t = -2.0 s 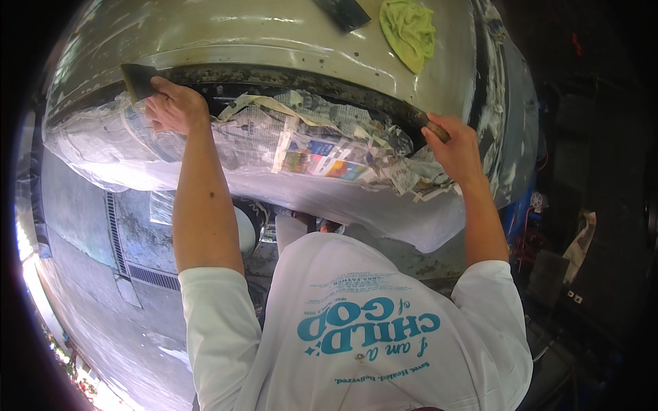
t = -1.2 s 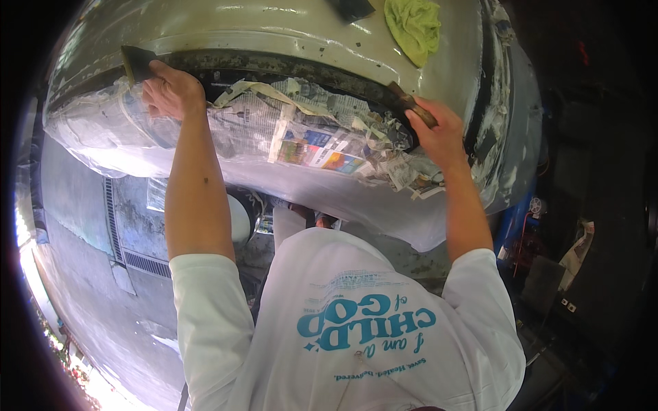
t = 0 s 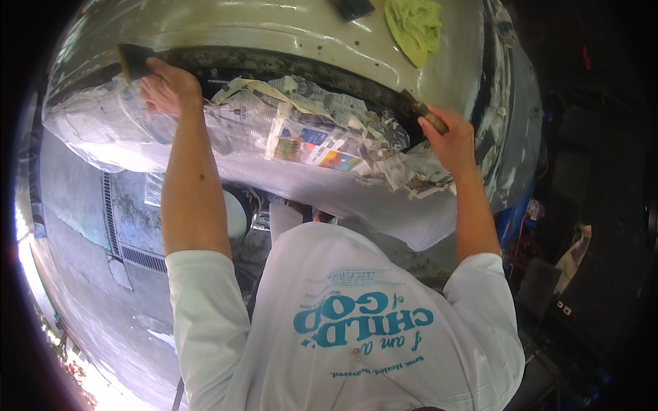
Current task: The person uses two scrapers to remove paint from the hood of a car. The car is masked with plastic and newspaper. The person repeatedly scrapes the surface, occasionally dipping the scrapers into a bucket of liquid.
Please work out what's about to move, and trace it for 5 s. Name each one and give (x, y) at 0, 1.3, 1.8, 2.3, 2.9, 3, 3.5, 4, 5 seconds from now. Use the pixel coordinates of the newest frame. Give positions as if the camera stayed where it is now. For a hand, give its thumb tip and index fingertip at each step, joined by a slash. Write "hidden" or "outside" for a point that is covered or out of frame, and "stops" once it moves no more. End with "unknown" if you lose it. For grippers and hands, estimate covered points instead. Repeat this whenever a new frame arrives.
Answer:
wooden-handled metal scraper: (424, 111) (428, 113) (430, 117) (423, 118) (424, 118) (424, 115) (458, 107) (445, 91) (447, 99)
right hand: (419, 125)/(425, 111) (424, 126)/(431, 114) (424, 126)/(434, 115) (418, 127)/(427, 119) (420, 125)/(429, 116) (421, 124)/(431, 115) (454, 114)/(454, 107) (431, 116)/(440, 97) (411, 117)/(400, 98)

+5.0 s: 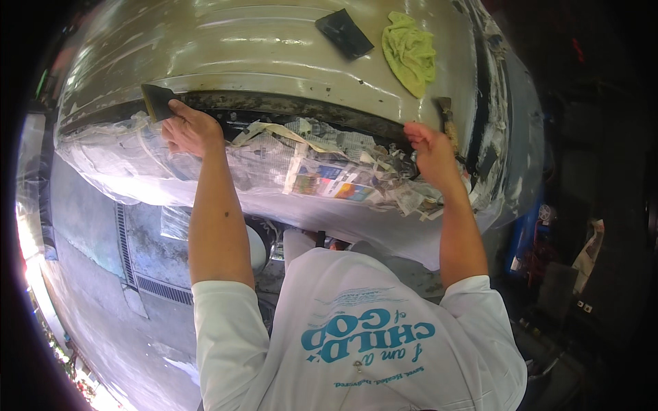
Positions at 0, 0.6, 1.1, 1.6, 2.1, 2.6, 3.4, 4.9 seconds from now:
flat black rectangular scraper block: (158, 102) (159, 102) (159, 102) (160, 103) (180, 101) (137, 179) (141, 263) (229, 300)
left hand: (173, 100)/(168, 102) (173, 97)/(164, 101) (174, 99)/(167, 103) (176, 98)/(169, 103) (188, 97)/(179, 98) (138, 177)/(150, 159) (139, 259)/(147, 254) (231, 304)/(237, 302)
right hand: (416, 143)/(405, 126) (415, 146)/(408, 126) (377, 144)/(375, 129) (327, 135)/(320, 108) (336, 136)/(357, 108) (256, 112)/(267, 97) (251, 88)/(246, 85) (137, 259)/(133, 258)

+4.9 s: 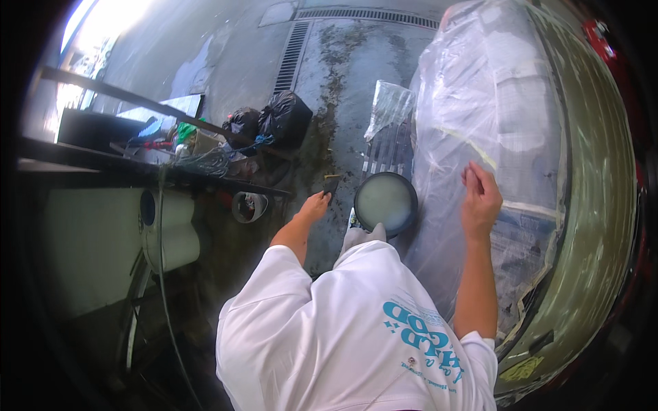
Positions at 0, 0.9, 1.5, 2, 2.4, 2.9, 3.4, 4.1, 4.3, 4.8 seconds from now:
wooden-handled metal scraper: (483, 386) (483, 386) (483, 386) (483, 386) (482, 387) (482, 391) (515, 358) (521, 350) (523, 344) (512, 356)
flat black rectangular scraper block: (331, 187) (536, 190) (565, 223) (556, 206) (559, 187) (559, 200) (559, 205) (561, 201) stops
left hand: (330, 193)/(326, 194) (538, 207)/(527, 218) (565, 229)/(571, 210) (556, 213)/(559, 197) (561, 208)/(545, 197) (564, 213)/(554, 203) (561, 216)/(564, 198) (564, 216)/(562, 199) stops
right hand: (470, 174)/(470, 164) (483, 362)/(486, 360) (469, 392)/(471, 392) (388, 392)/(390, 404) (467, 383)/(468, 389) (473, 385)/(474, 387) (497, 358)/(504, 358) (502, 347)/(512, 348) (504, 343)/(515, 343) (494, 355)/(503, 356)

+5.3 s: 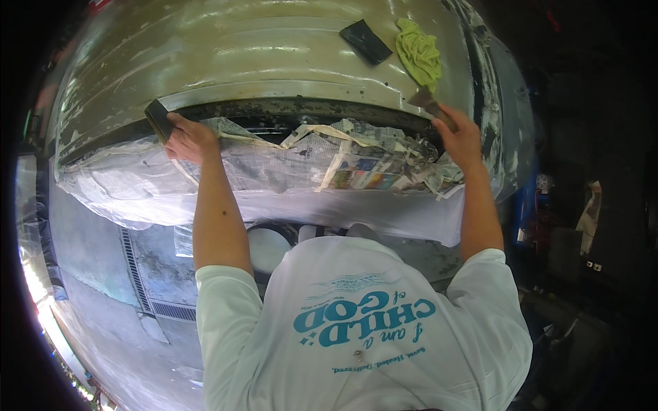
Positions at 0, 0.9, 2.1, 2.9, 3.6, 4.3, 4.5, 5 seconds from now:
wooden-handled metal scraper: (433, 108) (413, 127) (426, 127) (446, 126) (436, 128) (450, 125) (443, 129) (444, 132)
right hand: (435, 122)/(439, 105) (418, 138)/(421, 123) (431, 139)/(435, 126) (450, 139)/(451, 124) (448, 139)/(445, 129) (455, 136)/(455, 123) (451, 140)/(450, 127) (449, 145)/(449, 131)

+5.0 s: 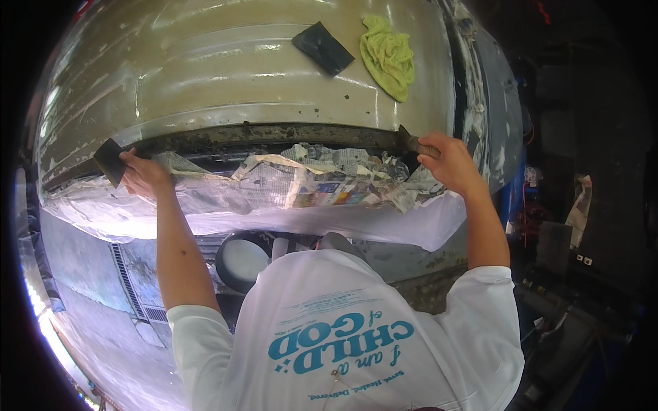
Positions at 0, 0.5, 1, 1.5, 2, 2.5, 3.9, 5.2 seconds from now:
wooden-handled metal scraper: (416, 145) (393, 144) (351, 136) (277, 129) (241, 125) (244, 119) (205, 127) (197, 117)
flat black rectangular scraper block: (111, 162) (111, 163) (114, 167) (122, 162) (133, 156) (135, 149) (133, 144) (217, 333)
left hand: (122, 154)/(135, 148) (122, 154)/(134, 149) (122, 157)/(140, 150) (127, 152)/(142, 146) (138, 149)/(122, 147) (139, 144)/(118, 143) (143, 140)/(128, 136) (228, 337)/(233, 339)
right hand: (422, 159)/(422, 143) (399, 159)/(400, 140) (363, 149)/(353, 131) (286, 144)/(280, 127) (245, 136)/(245, 116) (250, 131)/(252, 112) (213, 140)/(212, 119) (202, 129)/(206, 109)

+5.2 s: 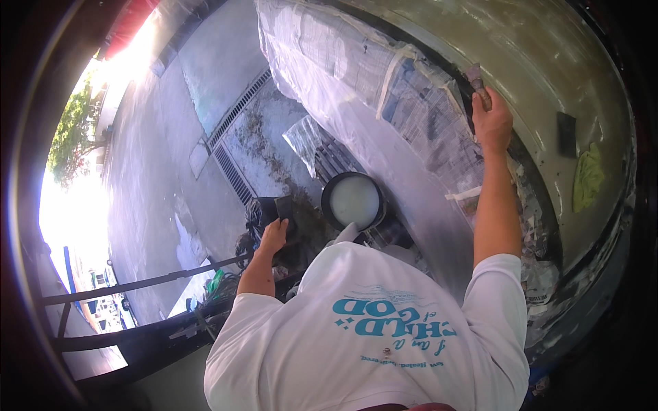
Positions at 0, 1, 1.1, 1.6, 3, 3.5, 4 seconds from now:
wooden-handled metal scraper: (479, 85) (505, 115) (498, 116) (475, 88) (506, 121) (472, 92) (499, 110)
flat black rectangular scraper block: (283, 209) (343, 5) (343, 4) outside stops
left hand: (287, 220)/(285, 227) (351, 3)/(358, 12) stops
right hand: (476, 94)/(487, 88) (499, 120)/(513, 117) (492, 124)/(506, 118) (472, 98)/(481, 86) (502, 125)/(513, 125) (469, 100)/(481, 95) (495, 116)/(505, 114)

